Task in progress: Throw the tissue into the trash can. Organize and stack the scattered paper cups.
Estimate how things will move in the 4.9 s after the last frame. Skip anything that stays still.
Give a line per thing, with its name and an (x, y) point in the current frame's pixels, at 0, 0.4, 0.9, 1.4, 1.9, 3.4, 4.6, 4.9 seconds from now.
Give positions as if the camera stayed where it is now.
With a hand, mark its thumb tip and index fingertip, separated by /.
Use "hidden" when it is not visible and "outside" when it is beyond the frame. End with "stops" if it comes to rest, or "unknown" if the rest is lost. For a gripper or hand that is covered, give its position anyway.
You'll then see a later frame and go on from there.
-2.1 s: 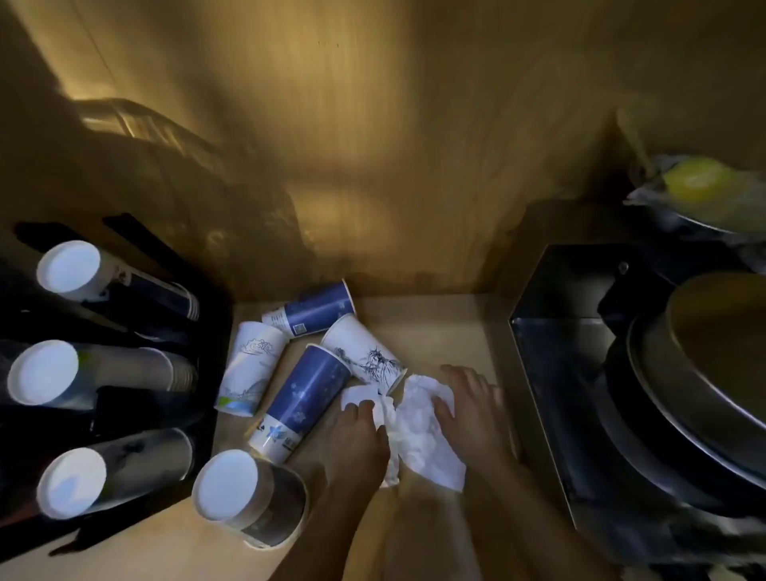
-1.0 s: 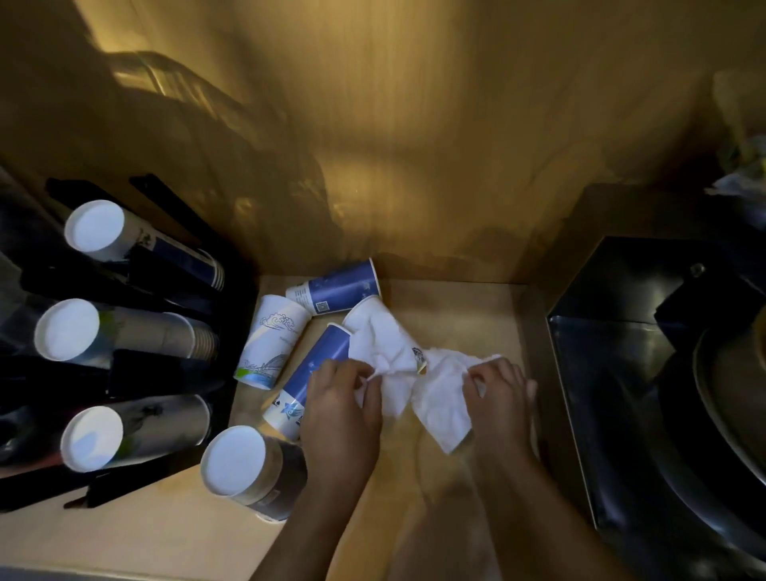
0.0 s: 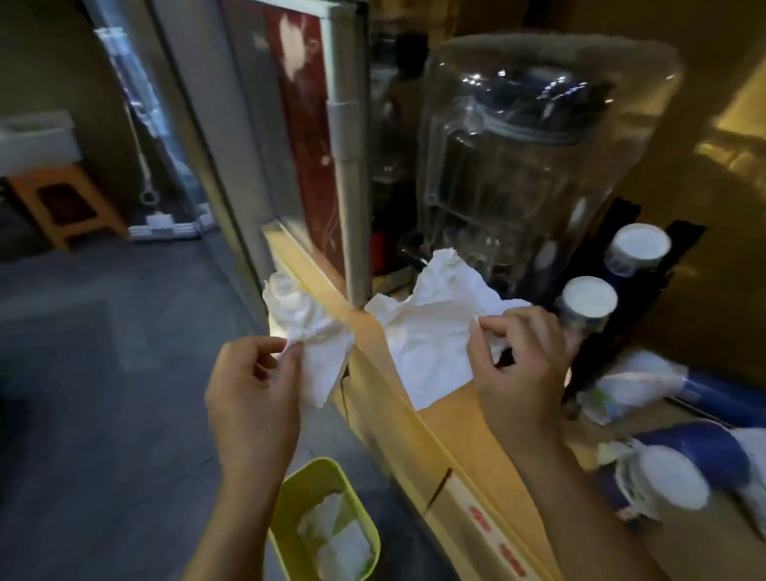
small crumpled white tissue: (306, 335) (220, 452) (301, 534) (321, 546) (321, 546) hidden hidden hidden
large crumpled white tissue: (436, 326) (302, 414) (321, 505) (336, 534) (336, 534) hidden hidden hidden
white paper cup with green and blue base: (632, 386) (632, 386) (632, 386) (632, 386) (632, 386) (632, 386) (637, 385) (682, 368)
left hand: (294, 341)/(293, 343) (205, 459)/(206, 464) (296, 534)/(298, 538) (320, 549)/(313, 553) (291, 432)/(282, 427) outside/(765, 320) (641, 418)/(604, 373) (686, 379)/(640, 343)
right hand: (481, 319)/(481, 327) (332, 401)/(335, 407) (336, 509)/(334, 513) (341, 534)/(348, 524) (314, 419)/(323, 406) outside (754, 502)/outside (743, 509)/outside

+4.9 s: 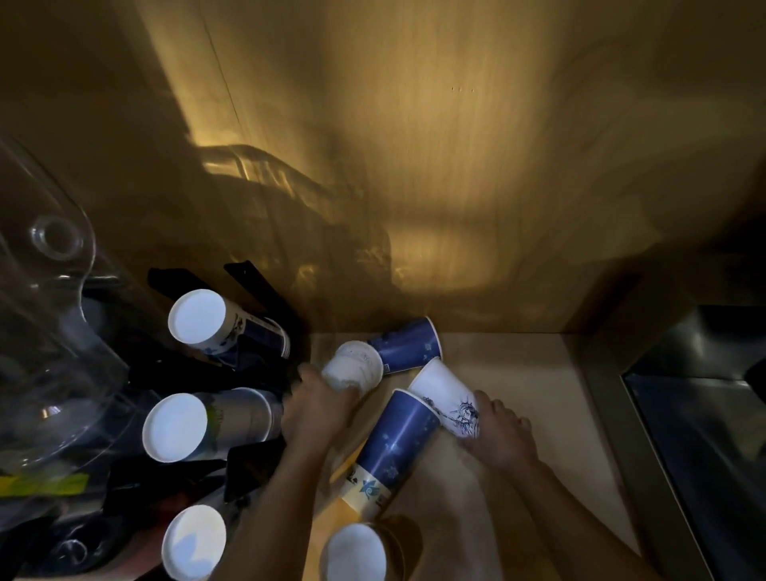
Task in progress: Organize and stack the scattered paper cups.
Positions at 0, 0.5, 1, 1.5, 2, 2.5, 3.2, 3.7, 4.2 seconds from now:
white paper cup with green and blue base: (351, 370) (415, 299) (501, 426) (486, 465) (481, 477) hidden hidden hidden hidden
white paper cup with black drawing: (446, 399) (480, 391) (566, 419) (589, 418) (543, 426) (492, 457) (495, 443) stops
blue paper cup: (389, 452) (389, 452) (389, 452) (389, 452) (389, 452) (389, 452) (389, 452) (385, 448) (377, 437)
left hand: (355, 383)/(312, 370) (422, 314)/(367, 268) (513, 422)/(482, 379) (512, 475)/(472, 406) (518, 490)/(477, 429) (516, 493)/(479, 437) (497, 466)/(470, 423) (392, 414)/(374, 387) (378, 481)/(344, 443)
right hand: (455, 436)/(474, 392) (488, 398)/(523, 365) (571, 412)/(607, 383) (592, 409)/(629, 370) (538, 428)/(560, 350) (486, 464)/(491, 400) (486, 448)/(492, 386) (427, 393)/(428, 355) (394, 383)/(386, 351)

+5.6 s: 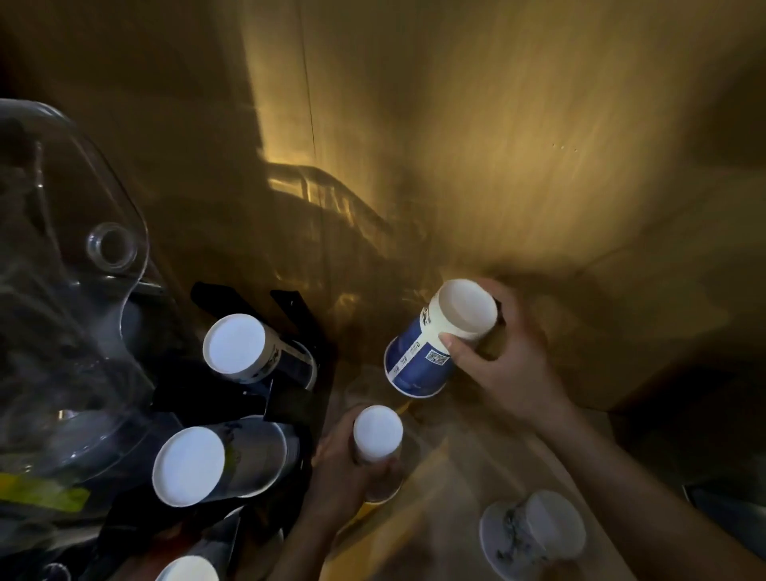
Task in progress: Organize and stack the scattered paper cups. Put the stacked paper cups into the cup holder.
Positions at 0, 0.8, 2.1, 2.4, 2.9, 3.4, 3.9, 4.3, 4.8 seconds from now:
blue paper cup with QR code: (438, 339) (389, 453) outside stops
left hand: (402, 460)/(379, 408) (406, 472)/(377, 410) (345, 562)/(337, 579) outside outside/(343, 562) outside/(342, 452) outside/(422, 437) outside/(429, 452) outside/(418, 483)
right hand: (442, 341)/(473, 283) (388, 449)/(394, 384) outside outside outside/(400, 536) outside/(426, 489) (501, 490)/(485, 492) (559, 427)/(584, 481) (590, 438)/(492, 387)

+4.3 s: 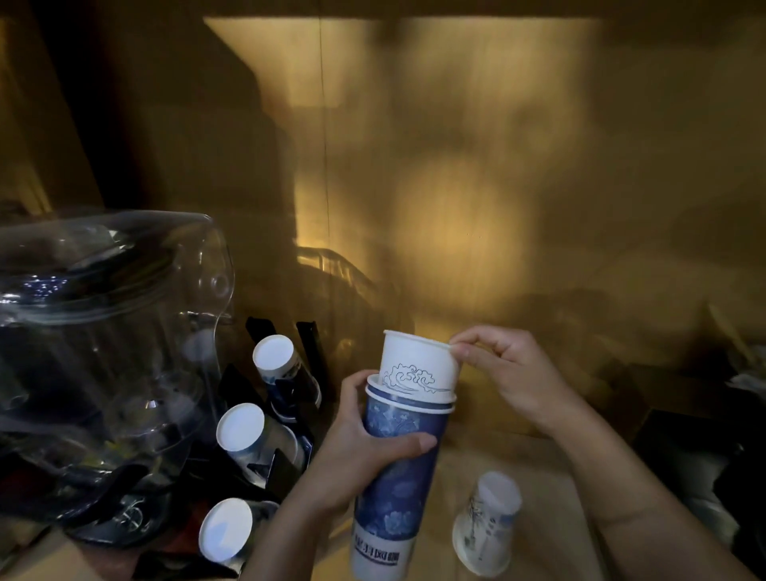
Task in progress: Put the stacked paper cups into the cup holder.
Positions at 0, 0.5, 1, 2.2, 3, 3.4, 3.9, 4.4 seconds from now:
stack of blue paper cups: (399, 477) (382, 499) (391, 527) (391, 542) (396, 484) (396, 480) (399, 483) (376, 531)
white paper cup with line sketch: (419, 365) (413, 381) (441, 414) (491, 510) stops
left hand: (432, 454)/(391, 377) (418, 472)/(386, 402) (423, 513)/(401, 436) (428, 516)/(383, 449) (451, 506)/(388, 429) (438, 515)/(386, 435) (448, 517)/(386, 445) (364, 439)/(378, 443)
right hand: (447, 348)/(447, 353) (466, 358)/(413, 325) (462, 427)/(462, 376) (491, 477)/(514, 447) (450, 457)/(442, 474) (458, 437)/(454, 453) (417, 465)/(414, 482) (401, 500)/(376, 432)

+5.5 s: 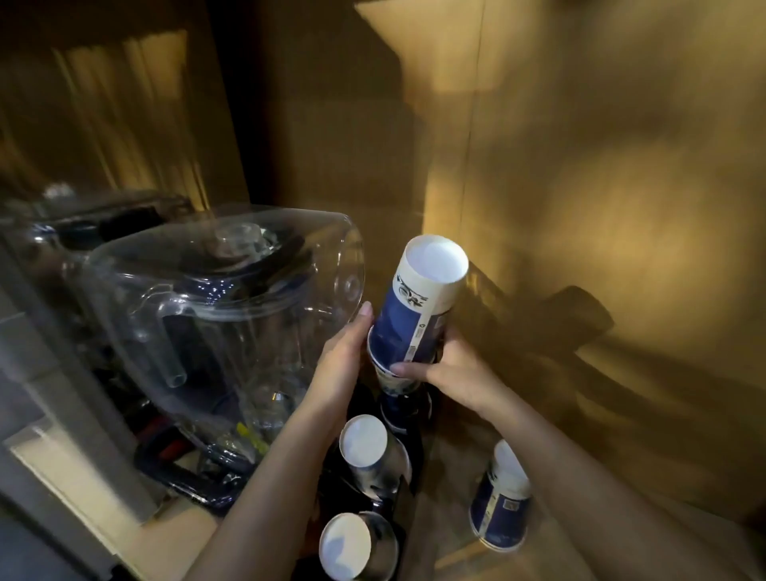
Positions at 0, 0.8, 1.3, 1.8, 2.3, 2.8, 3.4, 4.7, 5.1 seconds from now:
stack of blue paper cups: (415, 308) (405, 372) (402, 380) stops
white paper cup with line sketch: outside outside outside outside outside outside outside (369, 429) (373, 447)
left hand: (374, 307)/(398, 321) (413, 362)/(392, 333) (609, 479)/(585, 434) outside (566, 539)/(577, 557) (546, 538)/(537, 544) (545, 580)/outside (340, 388)/(378, 391) (366, 435)/(350, 397)
right hand: (386, 368)/(412, 314) (414, 363)/(418, 334) (598, 468)/(607, 431) outside/(674, 555) (609, 567)/(629, 497) (572, 571)/(586, 502) outside (353, 443)/(385, 366) (363, 455)/(368, 406)

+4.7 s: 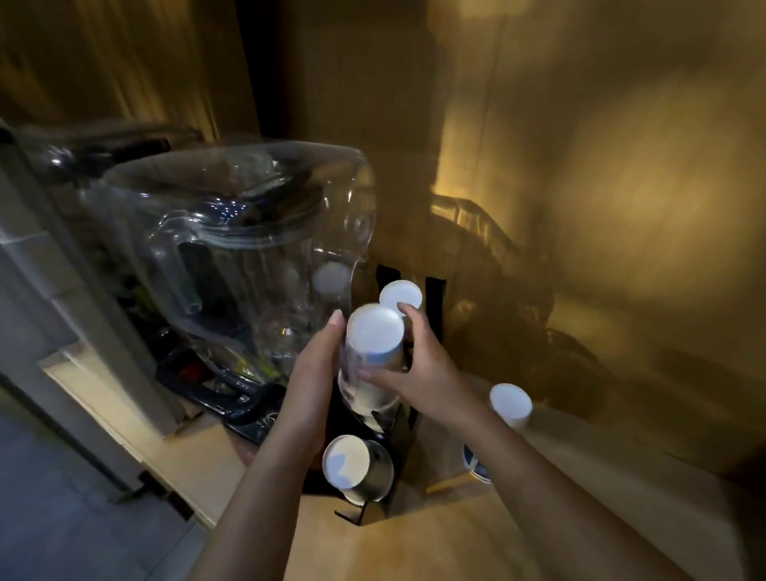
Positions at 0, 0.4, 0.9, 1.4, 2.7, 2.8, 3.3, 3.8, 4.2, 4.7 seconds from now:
blue paper cup with QR code: (503, 425) (503, 425) (503, 425) (501, 426) (507, 367) (501, 356) (395, 366) (414, 253) (421, 240) (408, 302)
white paper cup with line sketch: (372, 356) (375, 378) (375, 386) stops
left hand: (346, 316)/(382, 323) (369, 366)/(356, 333) (485, 378)/(467, 338) (505, 454)/(481, 421) (468, 384)/(471, 373) (458, 373)/(461, 363) (325, 370)/(351, 368) (358, 247)/(383, 258) (379, 217)/(407, 237) (413, 292)/(409, 271)
right hand: (356, 369)/(390, 303) (365, 383)/(372, 341) (472, 376)/(471, 343) (492, 429)/(511, 380) (498, 358)/(537, 298) (494, 348)/(536, 282) (382, 386)/(423, 278) (405, 260)/(459, 184) (402, 236)/(454, 171) (396, 324)/(408, 272)

